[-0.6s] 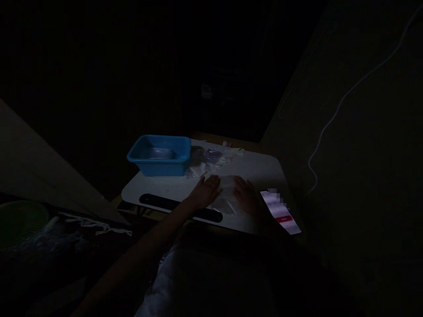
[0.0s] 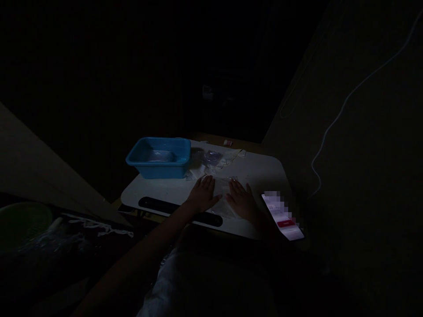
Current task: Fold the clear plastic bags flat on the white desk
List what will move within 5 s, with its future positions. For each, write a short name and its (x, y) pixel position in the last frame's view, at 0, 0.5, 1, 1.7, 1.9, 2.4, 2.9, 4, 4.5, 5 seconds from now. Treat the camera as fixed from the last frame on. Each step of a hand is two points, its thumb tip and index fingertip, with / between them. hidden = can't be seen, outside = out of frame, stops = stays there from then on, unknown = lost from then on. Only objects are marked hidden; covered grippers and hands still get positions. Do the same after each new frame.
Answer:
left hand: (221, 196)/(214, 181) (220, 197)/(215, 182) (220, 197)/(216, 183) (220, 197)/(215, 182) (220, 197)/(215, 182) (221, 199)/(215, 182) (223, 204)/(215, 182) (224, 204)/(216, 182) (223, 204)/(216, 182) (221, 202)/(215, 182)
right hand: (226, 195)/(227, 183) (231, 192)/(231, 183) (229, 190)/(230, 181) (222, 194)/(219, 182) (226, 192)/(225, 181) (222, 197)/(221, 184) (224, 195)/(223, 181) (237, 185)/(238, 174) (231, 193)/(231, 180) (221, 207)/(222, 191)

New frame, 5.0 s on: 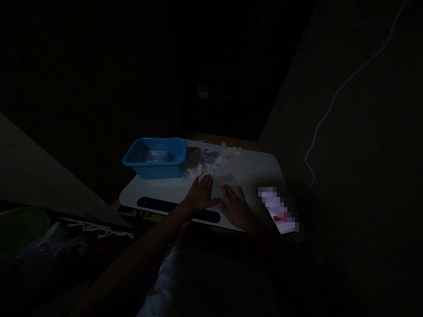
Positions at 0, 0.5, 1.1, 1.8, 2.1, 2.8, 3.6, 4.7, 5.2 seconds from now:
right hand: (219, 203)/(219, 188) (230, 199)/(233, 184) (231, 200)/(235, 186) (238, 199)/(243, 186) (214, 203)/(217, 187) (236, 198)/(242, 185) (241, 212)/(246, 196) (228, 195)/(229, 184) (231, 184)/(233, 176)

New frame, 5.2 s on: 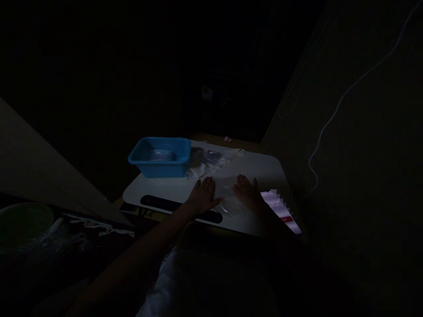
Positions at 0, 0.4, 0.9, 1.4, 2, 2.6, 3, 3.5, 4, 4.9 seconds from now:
left hand: (221, 199)/(214, 183) (220, 200)/(215, 184) (221, 200)/(215, 185) (222, 200)/(215, 184) (221, 200)/(215, 183) (221, 198)/(216, 181) (220, 198)/(215, 181) (221, 198)/(215, 180) (220, 196)/(215, 179) (221, 195)/(223, 185)
right hand: (233, 185)/(236, 177) (222, 192)/(222, 181) (225, 190)/(224, 179) (233, 184)/(235, 177) (234, 188)/(236, 179) (240, 197)/(241, 187) (230, 202)/(231, 191) (225, 213)/(226, 197) (238, 216)/(241, 201) (243, 179)/(244, 172)

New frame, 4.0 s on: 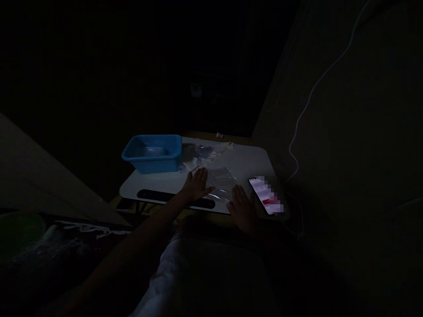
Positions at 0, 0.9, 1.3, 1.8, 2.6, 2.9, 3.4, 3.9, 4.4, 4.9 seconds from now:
left hand: (213, 186)/(208, 171) (214, 185)/(215, 176) (212, 185)/(215, 175) (207, 170)/(205, 159) (213, 171)/(212, 174) (209, 181)/(205, 182) (209, 176)/(207, 178) (206, 178)/(205, 181) (205, 178)/(206, 181) (205, 180)/(208, 177)
right hand: (229, 201)/(232, 188) (233, 170)/(234, 163) (234, 172)/(234, 172) (232, 173)/(232, 174) (231, 179)/(232, 180) (231, 177)/(233, 179) (231, 179)/(232, 181) (231, 175)/(235, 182) (231, 178)/(234, 185) (230, 182)/(231, 184)

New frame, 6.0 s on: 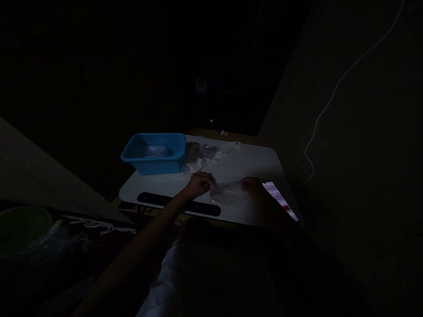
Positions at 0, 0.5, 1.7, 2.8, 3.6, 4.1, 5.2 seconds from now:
left hand: (210, 183)/(213, 188) (211, 185)/(214, 189) (219, 195)/(219, 182) unknown
right hand: (242, 187)/(241, 187) (244, 183)/(240, 183) (221, 192)/(217, 181) (228, 195)/(231, 183) (236, 194)/(241, 182) (242, 190)/(250, 179) (233, 194)/(237, 182)

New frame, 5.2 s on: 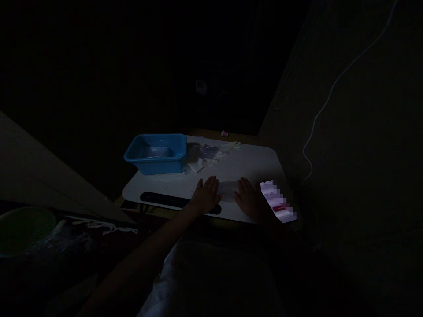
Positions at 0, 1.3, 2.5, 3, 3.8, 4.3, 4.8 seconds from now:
left hand: (221, 194)/(218, 181) (221, 194)/(218, 181) (221, 195)/(221, 180) (221, 195)/(222, 179) (216, 182)/(216, 184) (214, 184)/(215, 174) (217, 192)/(220, 179)
right hand: (233, 193)/(237, 181) (235, 194)/(237, 182) (233, 186)/(233, 184) (233, 186)/(233, 185) (231, 186)/(231, 187) (234, 178)/(228, 170) (217, 195)/(221, 182)

